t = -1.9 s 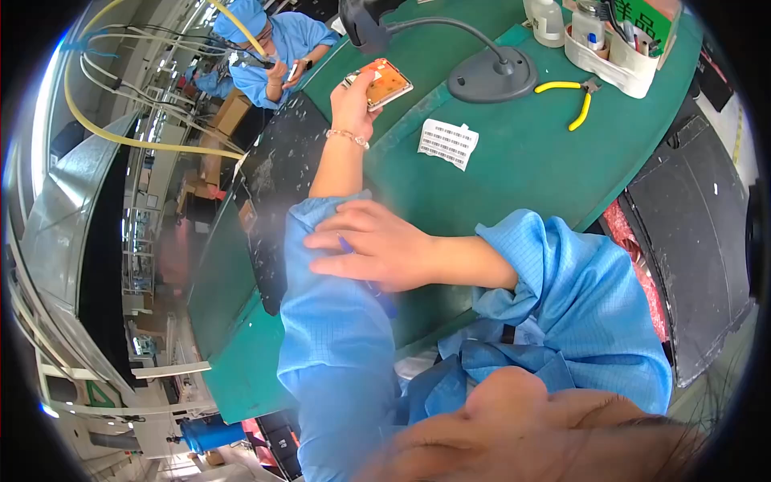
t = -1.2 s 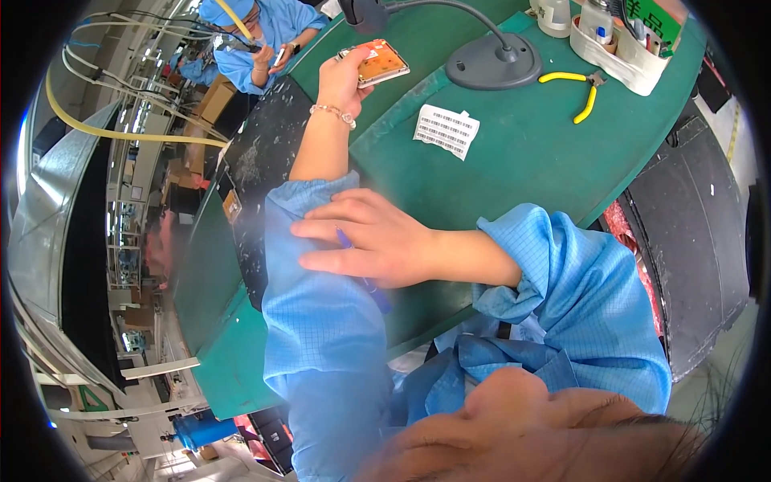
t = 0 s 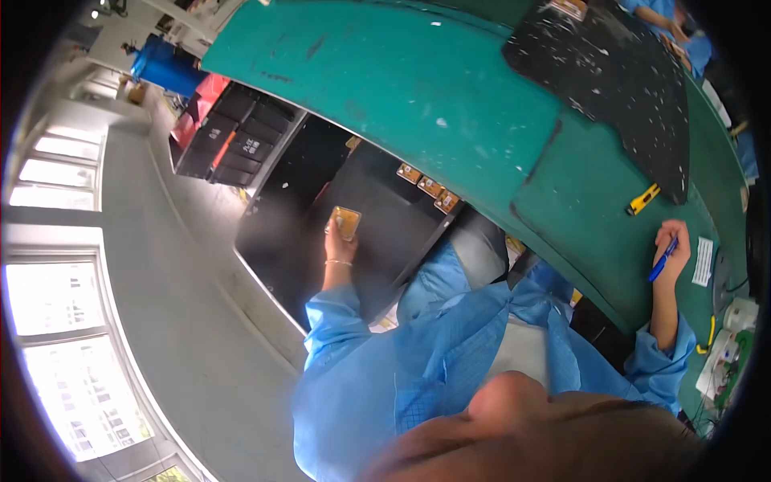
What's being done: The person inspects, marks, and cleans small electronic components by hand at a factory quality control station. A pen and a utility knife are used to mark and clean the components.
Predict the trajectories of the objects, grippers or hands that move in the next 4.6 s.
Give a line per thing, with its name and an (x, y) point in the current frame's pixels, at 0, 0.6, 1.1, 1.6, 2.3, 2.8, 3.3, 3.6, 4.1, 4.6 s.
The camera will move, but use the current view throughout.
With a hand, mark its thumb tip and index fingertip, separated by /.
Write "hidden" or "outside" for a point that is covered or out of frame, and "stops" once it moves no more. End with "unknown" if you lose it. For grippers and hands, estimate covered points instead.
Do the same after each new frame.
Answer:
square module with orange circuit board: (346, 223) (404, 166) hidden hidden hidden hidden hidden hidden hidden hidden
square module with orange circuit board: hidden hidden hidden hidden hidden (679, 99) (679, 99) (644, 87) (675, 174) (649, 202)
blue marker pen: (664, 259) (666, 265) (664, 272) (652, 276) (643, 245) (638, 246) (640, 253) (642, 252) (675, 236) (668, 249)
left hand: (330, 218)/(336, 215) (387, 167)/(390, 169) (399, 147)/(401, 147) (404, 160)/(408, 160) (386, 217)/(388, 214) (606, 315)/(643, 309) (685, 138)/(692, 140) (643, 108)/(646, 71) (661, 193)/(686, 153) (652, 202)/(656, 185)
right hand: (665, 231)/(663, 223) (675, 241)/(671, 236) (675, 246)/(671, 241) (662, 248)/(660, 245) (654, 230)/(654, 227) (646, 232)/(646, 230) (645, 234)/(647, 232) (646, 231)/(648, 230) (675, 207)/(677, 189) (661, 214)/(668, 196)

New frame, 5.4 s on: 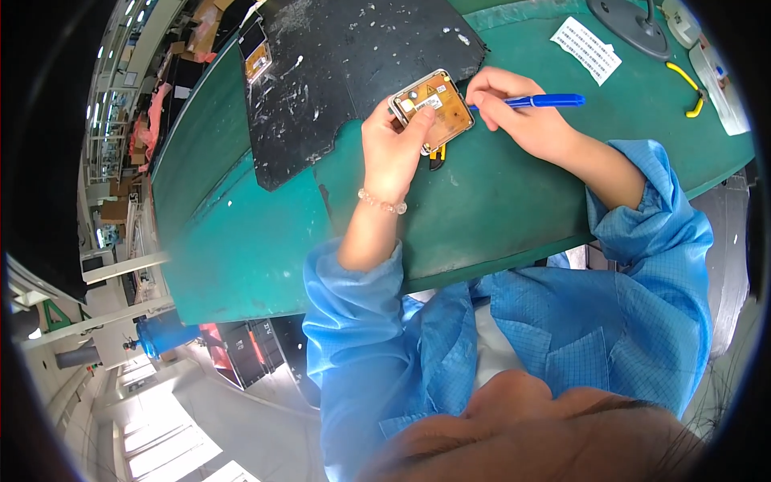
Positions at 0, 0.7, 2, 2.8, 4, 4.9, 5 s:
square module with orange circuit board: (432, 111) (432, 112) (476, 137) (495, 155) (442, 138) (467, 90) (466, 94)
blue marker pen: (530, 101) (521, 102) (563, 88) (541, 106) (486, 146) (532, 120) (533, 122)
left hand: (429, 110)/(421, 97) (429, 109)/(420, 98) (476, 135)/(469, 122) (495, 151)/(486, 140) (423, 123)/(437, 110) (451, 120)/(431, 84) (450, 121)/(432, 86)
right hand: (475, 96)/(473, 103) (470, 103)/(490, 113) (504, 65)/(513, 82) (477, 101)/(502, 115) (465, 171)/(431, 96) (478, 139)/(468, 30) (480, 142)/(467, 37)

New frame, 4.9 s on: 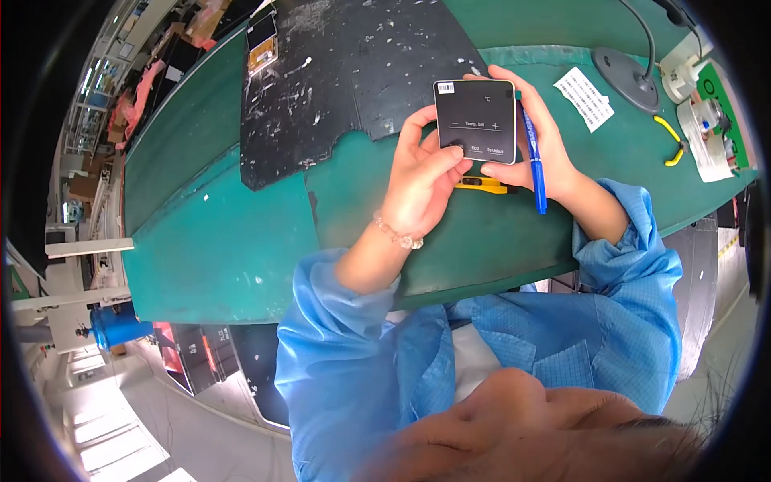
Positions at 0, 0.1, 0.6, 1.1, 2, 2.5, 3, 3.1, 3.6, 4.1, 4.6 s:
square module with orange circuit board: (476, 120) (475, 124) (473, 131) (467, 139) (469, 160) (474, 150) (504, 160) (504, 156) (497, 142) (511, 152) (476, 157)
blue marker pen: (534, 157) (534, 158) (532, 167) (525, 169) (518, 186) (521, 177) (541, 216) (543, 210) (539, 190) (530, 198) (503, 174)
left hand: (458, 146)/(442, 109) (457, 146)/(442, 111) (471, 157)/(457, 114) (480, 169)/(462, 117) (485, 170)/(466, 127) (462, 149)/(445, 112) (485, 166)/(467, 119) (486, 161)/(468, 118) (474, 143)/(462, 118) (490, 157)/(481, 129) (476, 154)/(482, 145)
right hand: (481, 168)/(491, 65) (483, 170)/(489, 71) (479, 179)/(490, 82) (476, 183)/(479, 89) (464, 199)/(489, 123) (473, 192)/(493, 108) (497, 214)/(524, 109) (498, 211)/(524, 103) (486, 183)/(507, 92) (484, 193)/(500, 91) (484, 180)/(468, 109)

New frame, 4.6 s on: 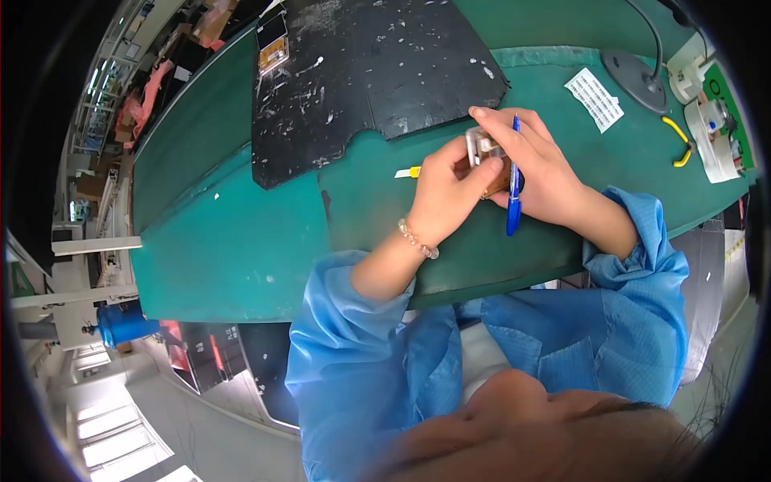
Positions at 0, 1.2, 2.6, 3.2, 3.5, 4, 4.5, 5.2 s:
square module with orange circuit board: (488, 159) (459, 147) (565, 9) (355, 118) (256, 334) (344, 324) hidden hidden
blue marker pen: (514, 176) (532, 173) (536, 201) (518, 208) (530, 216) (520, 239) (419, 264) (402, 270)
yellow utility knife: (416, 172) (416, 172) hidden (455, 172) (448, 170) stops
left hand: (488, 156)/(493, 147) (439, 138)/(442, 119) outside (336, 116)/(345, 97) (253, 341)/(250, 330) (337, 327)/(337, 325) (316, 249)/(316, 249) (342, 290)/(339, 284)
right hand: (495, 182)/(481, 112) (497, 173)/(510, 96) (506, 189)/(507, 179) (498, 189)/(491, 178) (494, 199)/(489, 201) (499, 196)/(490, 200) (410, 236)/(397, 239) (394, 254)/(385, 250)

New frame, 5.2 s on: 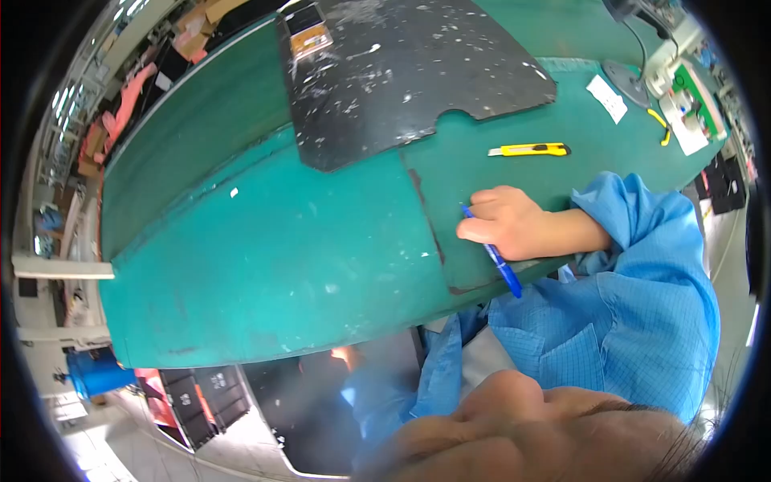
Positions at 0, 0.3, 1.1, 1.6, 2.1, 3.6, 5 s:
blue marker pen: (493, 251) (477, 261) (539, 168) (558, 147) (543, 156) (553, 154) (556, 156)
yellow utility knife: (531, 149) (531, 149) (515, 161) (532, 135) (522, 135) (530, 140) (530, 144)
left hand: (346, 320)/(340, 315) (310, 367)/(302, 364) (562, 226)/(578, 207) (590, 234)/(595, 226) (582, 240)/(595, 229) (586, 244)/(595, 231) (591, 238)/(601, 231)
right hand: (479, 237)/(473, 232) (461, 245)/(458, 242) (524, 166)/(522, 150) (535, 147)/(535, 126) (526, 145)/(524, 133) (531, 153)/(532, 141) (531, 153)/(533, 141)

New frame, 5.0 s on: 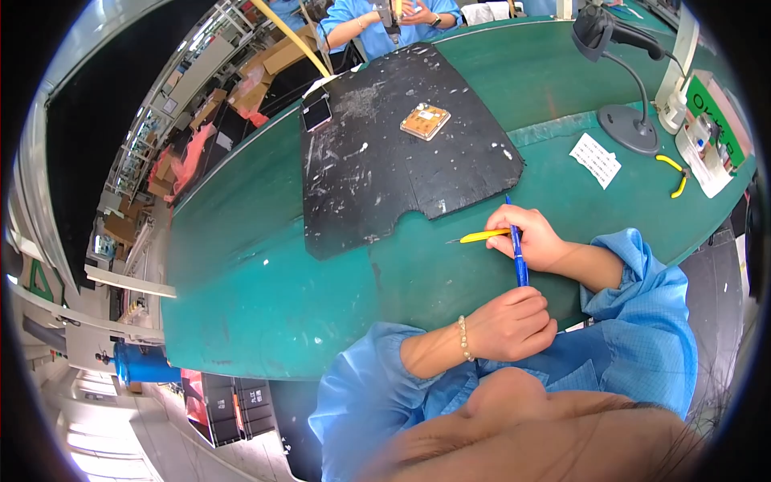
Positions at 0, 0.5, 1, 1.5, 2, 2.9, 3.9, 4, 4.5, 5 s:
yellow utility knife: (485, 235) (493, 229) (495, 214) (494, 213) (488, 218) (473, 224) (472, 224) (475, 221) (481, 227) (487, 222)
left hand: (540, 329)/(548, 324) (540, 329)/(549, 322) (539, 330)/(548, 324) (536, 329)/(546, 321) (536, 328)/(546, 318) (531, 318)/(544, 312) stops
right hand: (490, 242)/(491, 231) (491, 237)/(492, 225) (497, 222)/(493, 216) (498, 222)/(490, 215) (494, 227)/(487, 216) (487, 236)/(484, 224) (487, 236)/(483, 224) (488, 234)/(485, 224) (486, 234)/(488, 229) (493, 226)/(493, 224)

